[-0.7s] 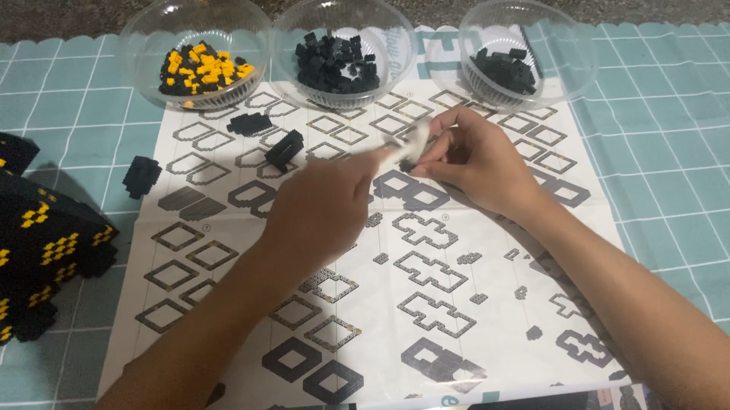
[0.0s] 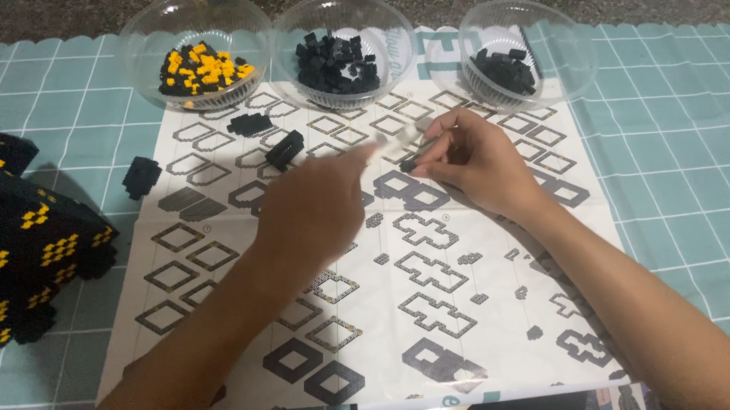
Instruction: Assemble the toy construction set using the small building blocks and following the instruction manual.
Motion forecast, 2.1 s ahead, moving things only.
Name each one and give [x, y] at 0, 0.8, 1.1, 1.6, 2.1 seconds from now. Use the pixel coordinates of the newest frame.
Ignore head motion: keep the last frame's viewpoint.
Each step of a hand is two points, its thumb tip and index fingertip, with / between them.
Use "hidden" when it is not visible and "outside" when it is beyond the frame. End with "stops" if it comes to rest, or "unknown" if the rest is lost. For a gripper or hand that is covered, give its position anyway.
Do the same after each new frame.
small black block assembly: [409, 164] [402, 152] [401, 154] [400, 152] [461, 96]
left hand: [354, 169]/[363, 155] [393, 159]/[391, 135] [399, 167]/[392, 135] [410, 160]/[390, 133] [452, 107]/[466, 57]
right hand: [419, 176]/[419, 143] [415, 170]/[419, 122] [413, 174]/[418, 121] [409, 172]/[413, 138] [457, 112]/[458, 102]

